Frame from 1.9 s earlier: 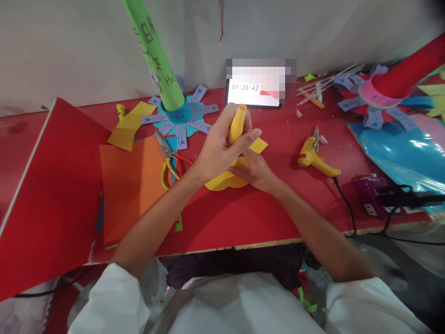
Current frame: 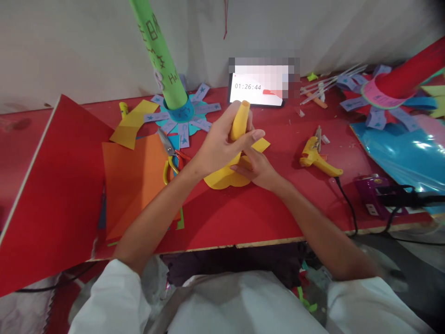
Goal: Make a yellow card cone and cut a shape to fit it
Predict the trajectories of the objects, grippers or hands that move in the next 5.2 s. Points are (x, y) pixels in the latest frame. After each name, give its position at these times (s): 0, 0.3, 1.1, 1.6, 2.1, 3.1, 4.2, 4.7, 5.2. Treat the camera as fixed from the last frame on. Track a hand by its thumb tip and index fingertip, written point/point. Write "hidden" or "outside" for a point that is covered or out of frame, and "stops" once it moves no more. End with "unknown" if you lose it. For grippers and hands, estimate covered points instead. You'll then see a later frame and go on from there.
yellow card cone: (237, 132) (237, 130) (238, 129) (238, 129) (239, 130) (245, 141) (237, 143) (233, 147) (233, 147)
left hand: (265, 133)/(248, 132) (264, 133)/(251, 130) (261, 130)/(249, 131) (262, 130)/(249, 130) (263, 132)/(253, 128) (262, 130)/(276, 100) (240, 127)/(266, 96) (240, 124)/(259, 108) (242, 125)/(257, 103)
right hand: (229, 167)/(228, 147) (230, 166)/(228, 144) (256, 145)/(246, 138) (253, 145)/(244, 141) (257, 144)/(246, 140) (231, 163)/(232, 142) (225, 167)/(227, 146) (262, 139)/(255, 127) (262, 138)/(252, 128)

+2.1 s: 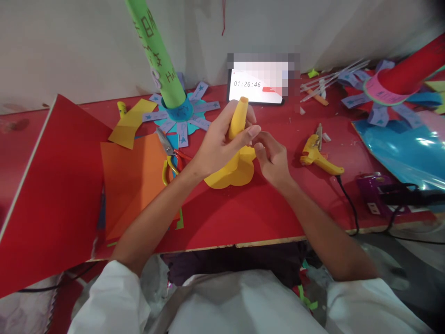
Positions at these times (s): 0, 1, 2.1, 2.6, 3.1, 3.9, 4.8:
yellow card cone: (237, 129) (244, 140) (236, 142) (231, 146) (231, 146) (229, 146) hidden
left hand: (261, 130)/(251, 126) (260, 129)/(274, 97) (237, 125)/(264, 93) (237, 123)/(257, 106) (239, 124)/(255, 101) (234, 126)/(249, 100) (232, 126)/(250, 104)
right hand: (256, 143)/(245, 138) (229, 163)/(231, 141) (224, 167)/(225, 145) (261, 138)/(254, 125) (261, 137)/(251, 126) (247, 177)/(236, 177) (184, 211)/(180, 215)

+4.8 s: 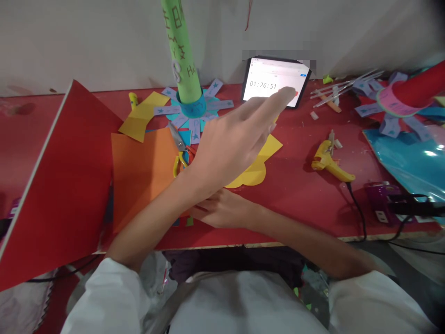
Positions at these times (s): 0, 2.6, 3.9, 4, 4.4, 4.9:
pale pencil: (332, 141) hidden (318, 158) (316, 159) (314, 148) (302, 123)
left hand: (265, 123)/(287, 103) (266, 108)/(286, 91) (261, 108)/(288, 96) (260, 108)/(288, 96) (262, 108)/(293, 98) (273, 107)/(292, 97)

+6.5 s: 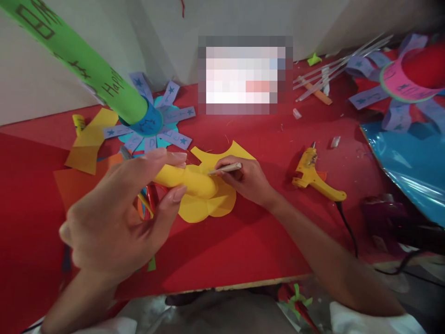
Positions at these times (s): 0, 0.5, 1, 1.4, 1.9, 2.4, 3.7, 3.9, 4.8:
yellow card cone: hidden hidden (187, 180) (186, 180) (181, 184) (178, 184) (172, 183) (170, 185) (174, 183)
pale pencil: (225, 169) (226, 170) (229, 171) (230, 173) (231, 177) (232, 178) (222, 199) (221, 206) (231, 185)
right hand: (215, 171)/(218, 174) (216, 174)/(218, 176) (218, 175)/(221, 177) (221, 176)/(223, 180) (222, 181)/(222, 183) (223, 183)/(224, 186) (214, 202)/(210, 205) (214, 206)/(210, 209) (222, 187)/(220, 192)

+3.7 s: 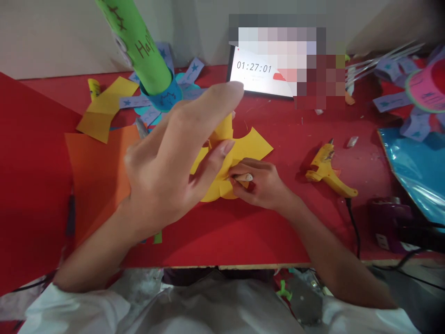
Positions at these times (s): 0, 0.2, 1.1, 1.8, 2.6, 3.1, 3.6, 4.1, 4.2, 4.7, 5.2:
pale pencil: (241, 177) (240, 183) (251, 165) (246, 174) (240, 184) (237, 191) (217, 204) (219, 204) (221, 205) (228, 201) (245, 178)
right hand: (232, 180)/(228, 181) (232, 183)/(229, 185) (242, 166)/(239, 170) (239, 177)/(235, 179) (230, 185)/(226, 186) (223, 189)/(220, 190) (215, 192)/(211, 200) (214, 192)/(214, 199) (214, 192)/(214, 200) (220, 191)/(218, 198) (235, 178)/(232, 185)

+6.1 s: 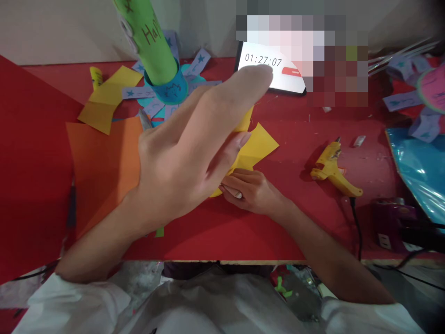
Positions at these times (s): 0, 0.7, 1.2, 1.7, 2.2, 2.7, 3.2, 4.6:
pale pencil: (233, 192) (229, 201) (229, 201) (229, 200) (235, 198) (280, 157) (276, 188) hidden
left hand: (246, 140)/(253, 96) (236, 143)/(256, 96) (238, 143)/(244, 98) (236, 144)/(244, 97) (228, 139)/(248, 88) (245, 138)/(273, 99) (223, 133)/(271, 106) (203, 128)/(256, 93)
right hand: (222, 186)/(218, 187) (222, 187)/(220, 194) (222, 187)/(221, 195) (222, 188)/(221, 195) (228, 189)/(226, 195) (274, 147)/(262, 157) (260, 178)/(256, 180) (205, 191)/(197, 184)

